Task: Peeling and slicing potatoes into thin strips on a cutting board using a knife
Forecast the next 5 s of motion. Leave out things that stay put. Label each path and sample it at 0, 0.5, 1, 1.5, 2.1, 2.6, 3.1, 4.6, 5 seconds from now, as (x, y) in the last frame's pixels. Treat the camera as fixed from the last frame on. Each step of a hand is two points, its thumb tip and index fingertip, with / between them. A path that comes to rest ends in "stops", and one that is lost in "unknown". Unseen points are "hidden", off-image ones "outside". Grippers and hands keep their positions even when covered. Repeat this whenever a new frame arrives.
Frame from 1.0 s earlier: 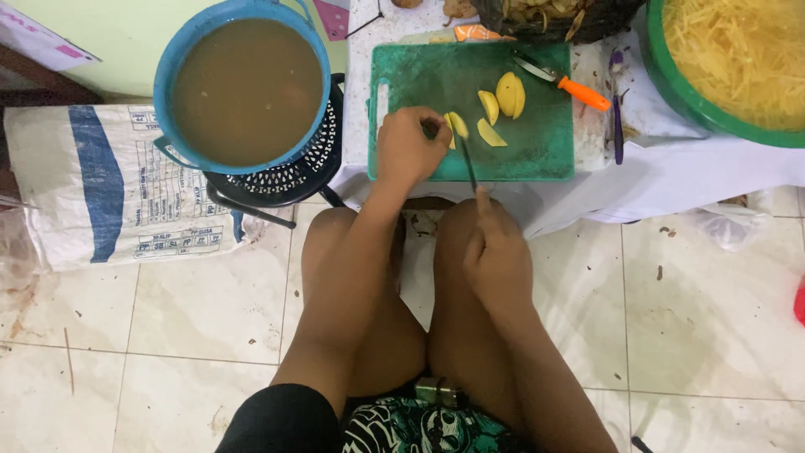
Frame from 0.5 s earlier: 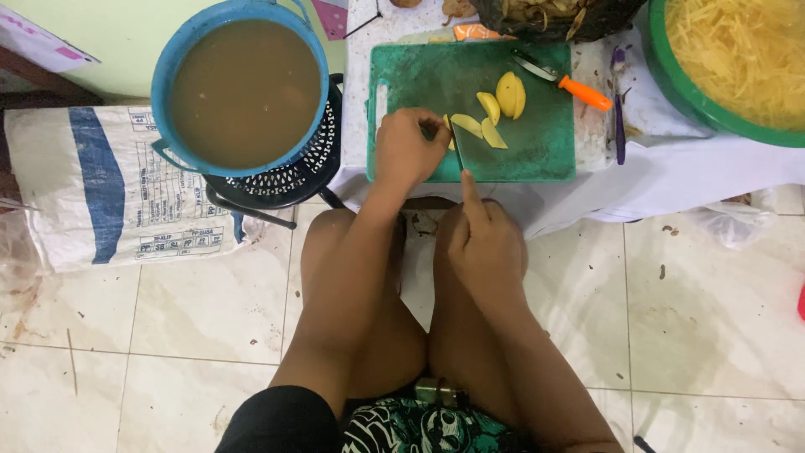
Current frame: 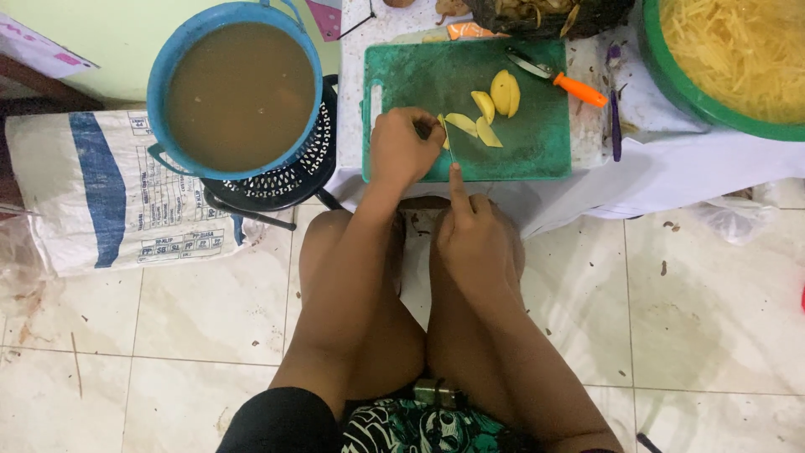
black-handled kitchen knife: (452, 154) (448, 145) (444, 132) (452, 160) (496, 180) (539, 178) (449, 157) (445, 149) (462, 179)
thin potato slice: hidden hidden hidden (443, 131) (475, 142) (494, 141) stops
right hand: (463, 208)/(457, 164) (456, 200)/(452, 154) (449, 181)/(448, 137) (463, 216)/(458, 169) (518, 212)/(511, 182) (556, 211)/(555, 180) (461, 208)/(453, 166) (456, 202)/(451, 162) (480, 230)/(470, 190)

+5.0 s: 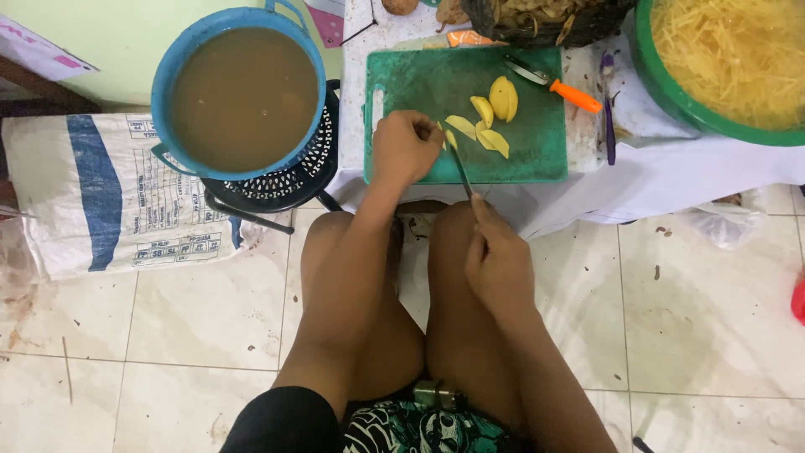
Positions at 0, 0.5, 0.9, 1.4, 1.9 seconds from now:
black-handled kitchen knife: (464, 179) (523, 191) (487, 187) (451, 159) (442, 155)
thin potato slice: (450, 138) (485, 141) stops
left hand: (430, 133)/(433, 134) (435, 134)/(450, 126) (430, 138)/(432, 141) stops
right hand: (481, 229)/(473, 190) (542, 225)/(536, 193) (501, 219)/(496, 186) (461, 205)/(457, 167) (451, 206)/(446, 168)

